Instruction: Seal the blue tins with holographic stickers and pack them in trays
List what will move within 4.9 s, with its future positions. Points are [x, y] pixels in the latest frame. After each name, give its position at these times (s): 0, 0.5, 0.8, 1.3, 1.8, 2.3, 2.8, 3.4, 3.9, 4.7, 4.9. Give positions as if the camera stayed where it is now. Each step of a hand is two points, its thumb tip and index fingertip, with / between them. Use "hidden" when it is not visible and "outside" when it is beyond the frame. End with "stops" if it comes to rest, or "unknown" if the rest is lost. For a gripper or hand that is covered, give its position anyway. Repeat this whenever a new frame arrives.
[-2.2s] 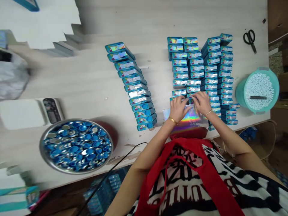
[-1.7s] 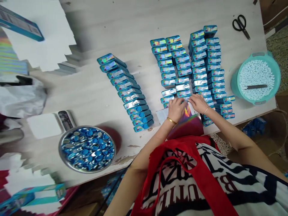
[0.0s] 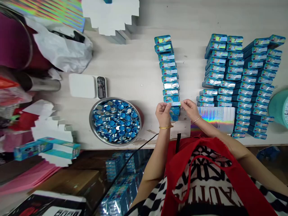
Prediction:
holographic sticker sheet: [215, 120] [215, 120] [215, 120] [230, 126] [214, 122] [207, 123] [210, 122] [214, 122] [214, 122] [214, 122] [211, 124]
holographic sticker strip: hidden hidden hidden hidden hidden hidden [211, 118] [178, 112] [175, 105] stops
left hand: [171, 102]/[167, 106] [169, 99]/[167, 101] [170, 99]/[156, 96] [199, 101]/[198, 97] [227, 111]/[226, 108] [225, 110]/[223, 110] [217, 120]/[212, 120] [176, 113]/[173, 115] [170, 106]/[168, 108] [174, 103]/[166, 97] [210, 109]/[210, 104]
right hand: [180, 101]/[182, 106] [179, 97]/[181, 102] [180, 99]/[177, 96] [216, 99]/[209, 89] [239, 112]/[237, 109] [227, 107]/[224, 109] [231, 109]/[225, 105] [185, 112]/[185, 113] [182, 105]/[179, 95] [184, 112]/[181, 107] [221, 106]/[216, 105]

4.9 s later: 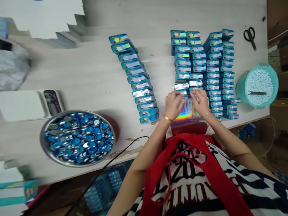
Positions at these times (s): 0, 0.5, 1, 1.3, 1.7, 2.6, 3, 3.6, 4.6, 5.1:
holographic sticker strip: hidden hidden [196, 115] [173, 115] [152, 113] [151, 111] stops
holographic sticker strip: hidden hidden hidden hidden hidden hidden hidden hidden [155, 124] [151, 118]
left hand: [183, 101]/[182, 97] [192, 102]/[193, 101] [193, 116]/[190, 118] [170, 114]/[163, 117] [147, 114]/[144, 117] [148, 112]/[129, 110] [171, 102]/[171, 100] [189, 103]/[190, 103] [150, 124]/[146, 128] [146, 119]/[144, 121]
right hand: [190, 96]/[187, 96] [196, 99]/[195, 102] [198, 97]/[195, 97] [179, 115]/[179, 118] [157, 111]/[162, 115] [156, 118]/[154, 109] [179, 105]/[176, 106] [192, 99]/[191, 103] [159, 122]/[164, 125] [156, 116]/[161, 119]

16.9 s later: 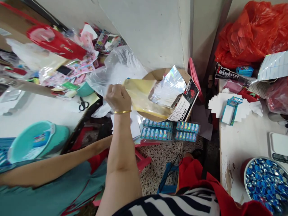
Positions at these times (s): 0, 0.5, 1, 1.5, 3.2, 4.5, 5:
pale yellow glossy sheet: [140, 96] [116, 69] [226, 135] [245, 183] outside outside outside
blue cardboard display tray: [231, 111] [231, 111] [232, 113] [233, 114] outside outside outside
left hand: [122, 88]/[126, 91] [85, 57]/[92, 63] [219, 102]/[211, 104] [239, 121]/[234, 121] outside unknown

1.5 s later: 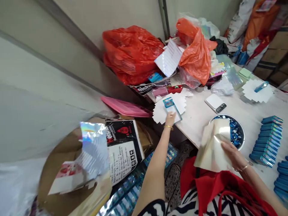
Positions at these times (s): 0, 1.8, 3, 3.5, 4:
pale yellow glossy sheet: [215, 146] outside outside stops
blue cardboard display tray: [172, 110] [250, 184] [257, 190] stops
left hand: [178, 112]/[177, 114] [252, 176]/[248, 169] unknown
right hand: [221, 143]/[219, 140] outside [256, 199]/[264, 189] [255, 198]/[261, 188] [255, 197]/[260, 187]

